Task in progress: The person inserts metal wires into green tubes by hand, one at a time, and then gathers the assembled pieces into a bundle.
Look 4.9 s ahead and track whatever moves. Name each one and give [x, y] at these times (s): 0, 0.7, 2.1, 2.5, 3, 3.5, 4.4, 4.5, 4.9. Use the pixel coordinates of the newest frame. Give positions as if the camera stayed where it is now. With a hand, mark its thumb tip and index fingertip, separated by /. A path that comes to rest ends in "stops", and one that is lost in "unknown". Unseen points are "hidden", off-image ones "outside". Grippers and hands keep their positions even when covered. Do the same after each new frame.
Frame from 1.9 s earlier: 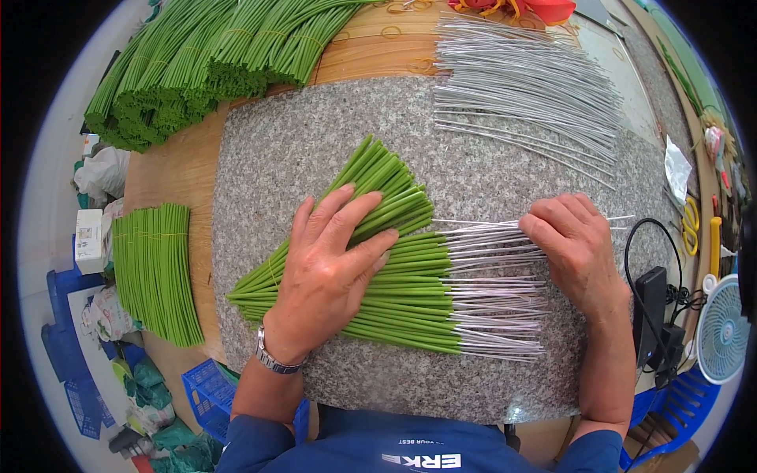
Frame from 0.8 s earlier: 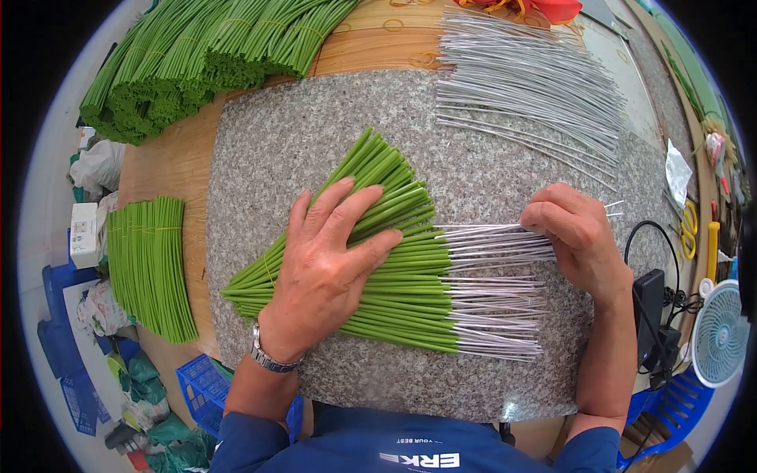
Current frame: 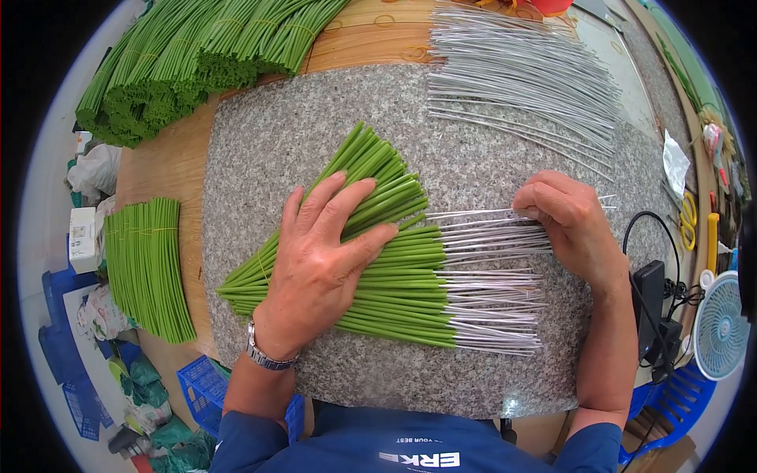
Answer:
thin metal wire: [525, 136] [525, 136] [535, 218] [534, 217] [526, 216] [512, 216] hidden hidden hidden
thin metal wire: hidden hidden [525, 135] [525, 135] [525, 135] [525, 135] [526, 179] [528, 194] [527, 194]
right hand: [537, 214]/[523, 206] [541, 210]/[525, 200] [541, 230]/[529, 215] [538, 229]/[526, 215] [530, 223]/[519, 214] [474, 221]/[470, 221] [525, 178]/[529, 175] [529, 189]/[525, 184] [528, 195]/[515, 191]

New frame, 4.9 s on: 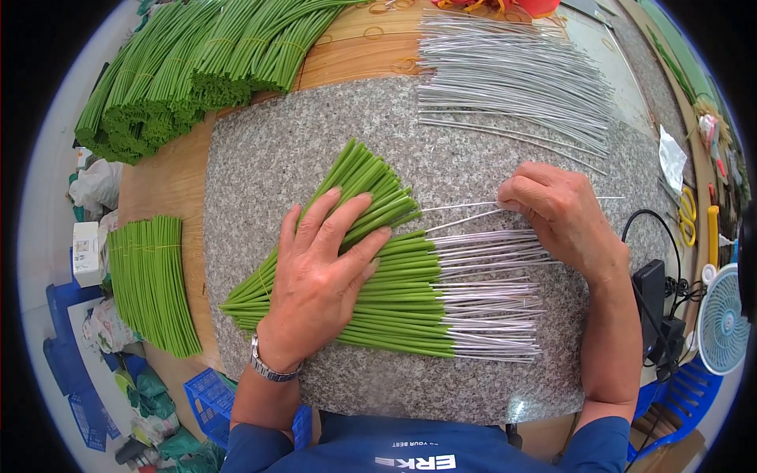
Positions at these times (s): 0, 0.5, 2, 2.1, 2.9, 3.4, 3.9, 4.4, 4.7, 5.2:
thin metal wire: [520, 201] [521, 204] [497, 224] [495, 223] hidden hidden hidden hidden hidden hidden
thin metal wire: [516, 137] [516, 137] [516, 137] [516, 137] [515, 158] [507, 170] [527, 222] [527, 224] [527, 222] [506, 218]
left hand: [362, 267]/[382, 235] [361, 267]/[381, 235] [345, 245]/[362, 221] [346, 247]/[361, 225] [359, 252]/[368, 229] stops
right hand: [522, 202]/[509, 199] [516, 209]/[507, 205] [459, 231]/[461, 229] [463, 225]/[465, 223] [526, 166]/[521, 158] [538, 186]/[516, 171] [538, 227]/[517, 218] [532, 227]/[517, 222] [530, 223]/[516, 218] [496, 222]/[481, 220]

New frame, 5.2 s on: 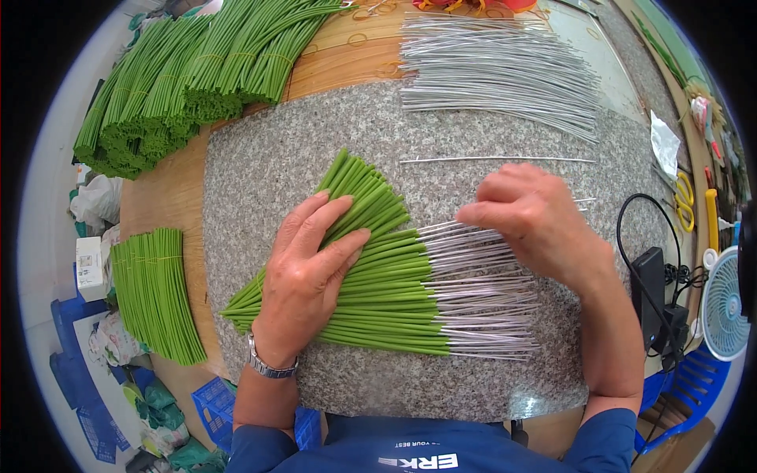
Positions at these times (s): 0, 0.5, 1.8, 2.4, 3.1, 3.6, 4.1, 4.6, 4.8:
thin metal wire: [498, 158] [498, 160] [510, 203] [490, 219] [493, 209] [493, 209] [493, 209] hidden hidden
small bunch of metal wires: hidden hidden hidden hidden [499, 101] [500, 144] stops
thin metal wire: hidden hidden hidden hidden hidden hidden hidden [512, 183] [510, 202]
right hand: [486, 218]/[471, 217] [494, 160]/[502, 158] [505, 208]/[502, 204] [445, 243]/[443, 238] [496, 130]/[489, 98] [511, 160]/[496, 145] [509, 165]/[506, 163] [518, 189]/[485, 176] [512, 210]/[482, 200]

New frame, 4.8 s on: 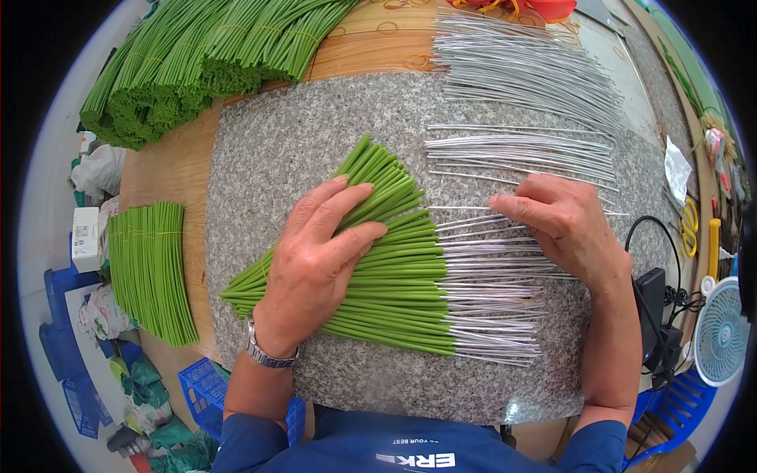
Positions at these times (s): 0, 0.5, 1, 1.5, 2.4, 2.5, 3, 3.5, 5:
thin metal wire: [526, 208] [529, 216] [525, 217] [505, 229] hidden hidden hidden hidden hidden
thin metal wire: [523, 182] [523, 182] [523, 182] [523, 182] [528, 211] [530, 213] [526, 215] [523, 206] [511, 217]
right hand: [526, 216]/[499, 203] [529, 227]/[503, 214] [509, 226]/[496, 217] [465, 241]/[468, 237] [518, 210]/[503, 198] [517, 217]/[499, 207] [510, 222]/[495, 212] [497, 221]/[486, 213] [525, 174]/[523, 170]

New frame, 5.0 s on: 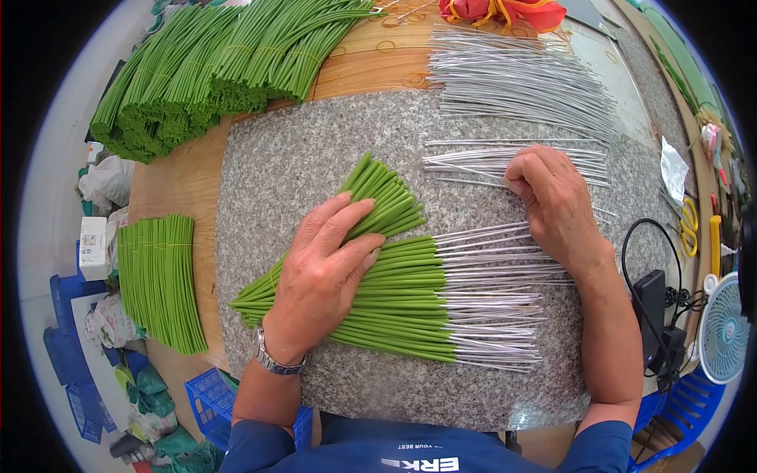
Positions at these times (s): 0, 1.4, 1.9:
thin metal wire: [518, 181] [510, 234] [498, 201]
right hand: [522, 184]/[519, 181] [477, 245]/[476, 239] [513, 188]/[521, 186]

